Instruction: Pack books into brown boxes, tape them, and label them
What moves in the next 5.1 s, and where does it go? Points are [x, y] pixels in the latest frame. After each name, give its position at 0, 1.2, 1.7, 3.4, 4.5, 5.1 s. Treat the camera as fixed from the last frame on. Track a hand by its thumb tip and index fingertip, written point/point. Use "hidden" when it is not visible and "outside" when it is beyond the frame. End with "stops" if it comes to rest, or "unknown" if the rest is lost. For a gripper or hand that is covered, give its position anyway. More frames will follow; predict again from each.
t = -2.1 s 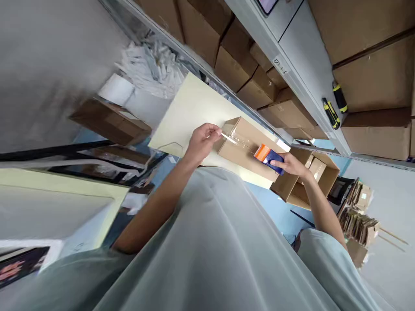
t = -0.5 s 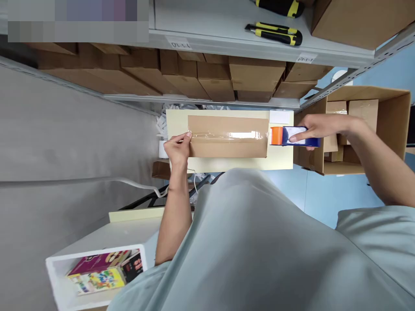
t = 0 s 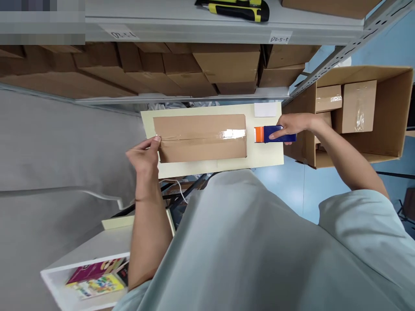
brown cardboard box with white label: [201, 138] [201, 138] [201, 138] [206, 138] [173, 134] [173, 134]
orange and blue tape dispenser: [274, 134] [239, 76] outside outside outside outside
left hand: [157, 139]/[158, 137] [224, 123]/[230, 93] [63, 58]/outside [169, 137]/[164, 129] [144, 154]/[138, 141] [104, 142]/[101, 121]
right hand: [270, 138]/[281, 134] [240, 102]/[241, 85] outside [231, 133]/[241, 127] [202, 159]/[210, 154] outside

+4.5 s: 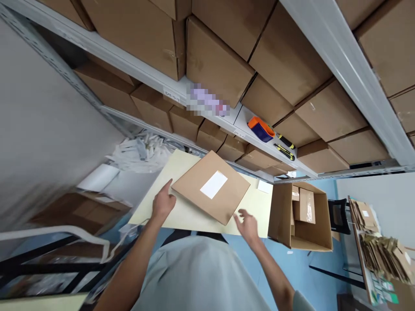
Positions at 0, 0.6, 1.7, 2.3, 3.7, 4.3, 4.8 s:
orange and blue tape dispenser: [261, 130] [260, 127] [260, 227] [265, 246] [272, 276] [259, 222] [256, 214]
left hand: [175, 193]/[175, 179] [221, 184]/[234, 175] [254, 250]/[254, 243] [267, 278]/[261, 256] [232, 307]/[232, 305] [210, 227]/[208, 228] [211, 211]/[211, 211]
right hand: [234, 213]/[236, 210] [259, 134]/[264, 130] [258, 247]/[249, 235] [265, 258]/[263, 256] [277, 290]/[279, 284] [260, 230]/[262, 226] [256, 222]/[258, 217]

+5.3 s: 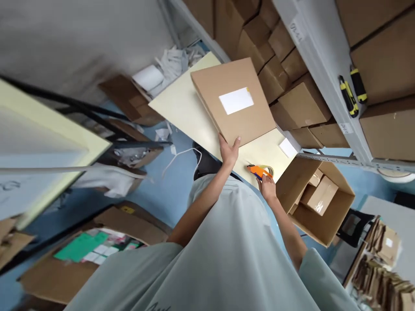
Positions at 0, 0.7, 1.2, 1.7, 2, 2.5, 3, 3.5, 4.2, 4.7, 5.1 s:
brown cardboard box with white label: [233, 103] [234, 109] [233, 109] [232, 110] [233, 112] [221, 121] [236, 123] [238, 124] [230, 124] [236, 133] [237, 126]
orange and blue tape dispenser: [260, 172] [243, 171] [276, 173] [274, 135] [267, 135] [245, 158] [239, 161] [262, 177] [273, 142] [248, 169] [239, 167]
left hand: [240, 137]/[226, 129] [226, 137]/[214, 125] [225, 138]/[216, 129] [225, 138]/[215, 130] [226, 140]/[217, 132] [195, 118]/[194, 115] [235, 143]/[231, 129] [240, 155]/[235, 140] [215, 144]/[195, 131] [226, 120]/[221, 104] [247, 161]/[247, 145]
right hand: [258, 179]/[261, 178] [247, 178]/[247, 176] [276, 179]/[277, 178] [276, 142]/[276, 140] [272, 143]/[270, 142] [254, 166]/[249, 163] [246, 170]/[241, 168] [268, 185]/[265, 183] [279, 149]/[277, 147] [256, 173]/[251, 173] [245, 175]/[241, 169]

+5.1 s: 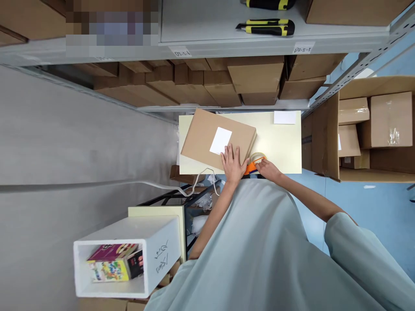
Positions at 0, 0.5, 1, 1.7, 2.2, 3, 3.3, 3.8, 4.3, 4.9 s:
brown cardboard box with white label: [219, 142] [219, 141] [219, 141] [208, 146] [208, 146] [216, 142] [218, 143] [219, 143] [218, 141] [223, 142]
orange and blue tape dispenser: [254, 164] [302, 134] [270, 116] [215, 27] outside [194, 10] stops
left hand: [248, 159]/[238, 147] [247, 159]/[239, 147] [247, 159]/[239, 147] [205, 60]/[201, 33] [178, 92]/[185, 78] [239, 141]/[243, 130] [246, 144]/[251, 135] [247, 144]/[251, 134] [223, 133]/[219, 123] [190, 142]/[198, 142]
right hand: [260, 168]/[255, 165] [304, 142]/[305, 137] [264, 123]/[266, 118] [216, 50]/[216, 35] [184, 9]/[188, 0] [251, 150]/[252, 147] [256, 137]/[254, 134] [258, 119]/[248, 129] [260, 134]/[258, 133] [237, 156]/[242, 151]

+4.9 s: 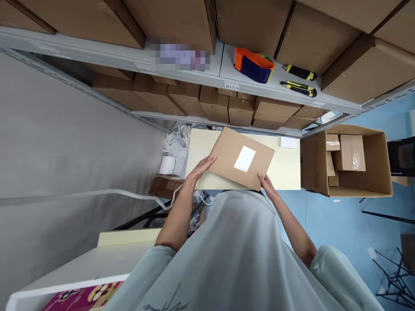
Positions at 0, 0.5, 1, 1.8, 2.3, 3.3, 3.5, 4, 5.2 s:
brown cardboard box with white label: [241, 159] [248, 155] stops
white label with yellow corner: [289, 143] [289, 143] [289, 143] [285, 143] [287, 141] [271, 141] [275, 141] [287, 165] [247, 158]
left hand: [217, 157]/[218, 157] [232, 168]/[227, 162] [231, 161]/[217, 155] [292, 150]/[284, 141] [293, 147]/[291, 139] unknown
right hand: [260, 173]/[258, 168] [272, 161]/[270, 157] [280, 155]/[279, 152] [293, 149]/[287, 146] [294, 144]/[293, 138] [280, 146]/[277, 138] [281, 146]/[277, 138] [288, 142]/[281, 146] [245, 162]/[253, 169]

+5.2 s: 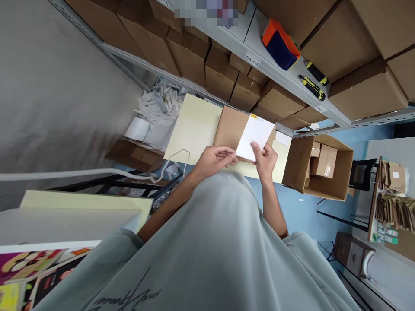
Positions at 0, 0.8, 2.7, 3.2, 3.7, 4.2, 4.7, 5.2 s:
white label with yellow corner: [255, 138] [217, 151] [240, 150] [263, 137] [260, 150] [269, 157] [272, 155] [264, 156]
left hand: [239, 156]/[236, 158] [223, 156]/[221, 158] [190, 87]/[185, 85] [246, 144]/[245, 143] [258, 151]/[252, 154] [269, 160]/[260, 162] [269, 160]/[263, 159] [262, 156]/[258, 153]
right hand: [253, 141]/[255, 152] [223, 154]/[223, 157] [248, 156]/[247, 161] [266, 150]/[263, 150] [259, 168]/[255, 168] [277, 159]/[273, 159] [278, 157]/[276, 160] [267, 165]/[264, 167]

